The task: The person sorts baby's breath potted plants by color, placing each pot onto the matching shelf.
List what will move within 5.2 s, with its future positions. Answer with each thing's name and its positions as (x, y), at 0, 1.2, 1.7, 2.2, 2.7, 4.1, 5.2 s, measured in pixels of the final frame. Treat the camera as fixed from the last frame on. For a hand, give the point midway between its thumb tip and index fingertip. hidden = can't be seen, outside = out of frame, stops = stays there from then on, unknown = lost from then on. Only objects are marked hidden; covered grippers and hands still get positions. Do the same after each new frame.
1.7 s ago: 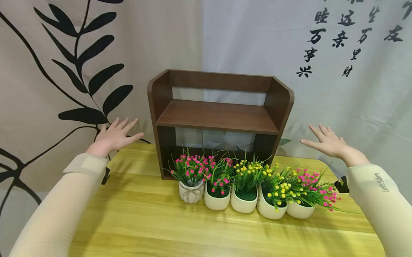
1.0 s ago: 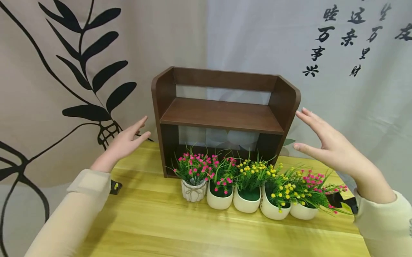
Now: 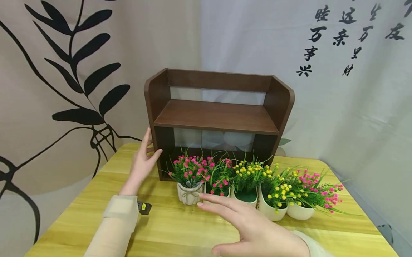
right hand: (202, 227) (192, 199) (193, 192) (195, 190) (194, 190) (192, 188) (180, 184)

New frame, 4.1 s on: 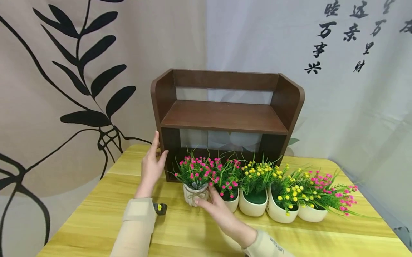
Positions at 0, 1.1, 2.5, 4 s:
pink flowers in white ribbed pot with twine bow: (196, 185) (193, 185) (190, 183) (187, 161)
right hand: (200, 190) (187, 186) (186, 183) (180, 162)

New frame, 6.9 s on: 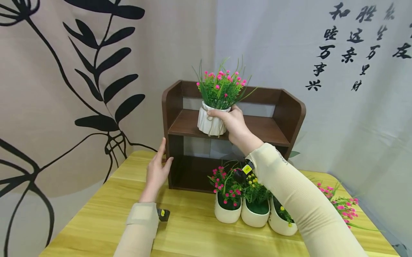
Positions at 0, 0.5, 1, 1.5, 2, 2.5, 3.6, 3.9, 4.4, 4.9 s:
pink flowers in white ribbed pot with twine bow: (215, 106) (208, 105) (201, 106) (196, 104) (191, 104) stops
right hand: (210, 107) (203, 107) (195, 106) (193, 105) (191, 104) (194, 103) (232, 156) (241, 184) (240, 215) (240, 218)

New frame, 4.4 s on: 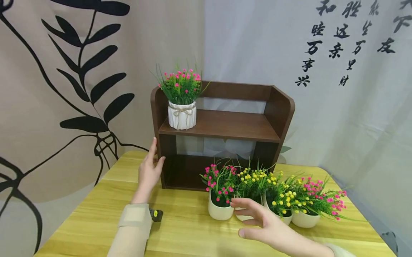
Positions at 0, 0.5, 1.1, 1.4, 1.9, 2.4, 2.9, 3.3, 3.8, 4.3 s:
pink flowers in cream oval Life pot: (221, 195) (221, 195) (221, 195) (221, 195) (221, 195) (217, 195) (214, 194) (214, 194) (212, 194) (211, 189)
right hand: (231, 213) (232, 215) (230, 209) (229, 208) (227, 207) (223, 204) (220, 201) (217, 199) (215, 196) (213, 191)

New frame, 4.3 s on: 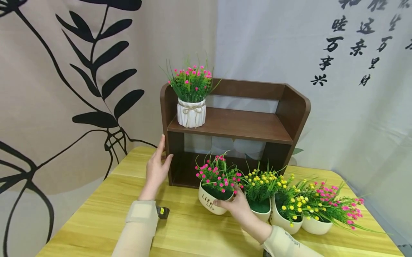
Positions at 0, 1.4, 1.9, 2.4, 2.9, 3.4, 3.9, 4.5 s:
pink flowers in cream oval Life pot: (218, 188) (225, 160) (233, 138) (236, 121) (238, 113) (239, 112) (235, 111) (234, 108)
right hand: (221, 191) (226, 164) (239, 143) (244, 124) (244, 116) (244, 114) (240, 113) (241, 112)

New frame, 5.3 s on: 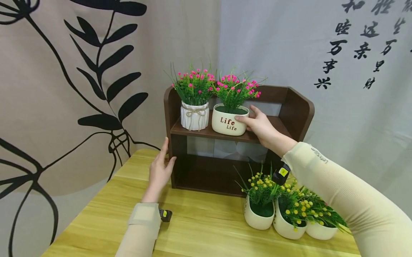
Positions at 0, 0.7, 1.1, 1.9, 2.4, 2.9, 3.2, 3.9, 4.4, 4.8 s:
right hand: (240, 110) (237, 110) (244, 113) (250, 181) (247, 212) (255, 224) (263, 224) (265, 220) (262, 215) (257, 208)

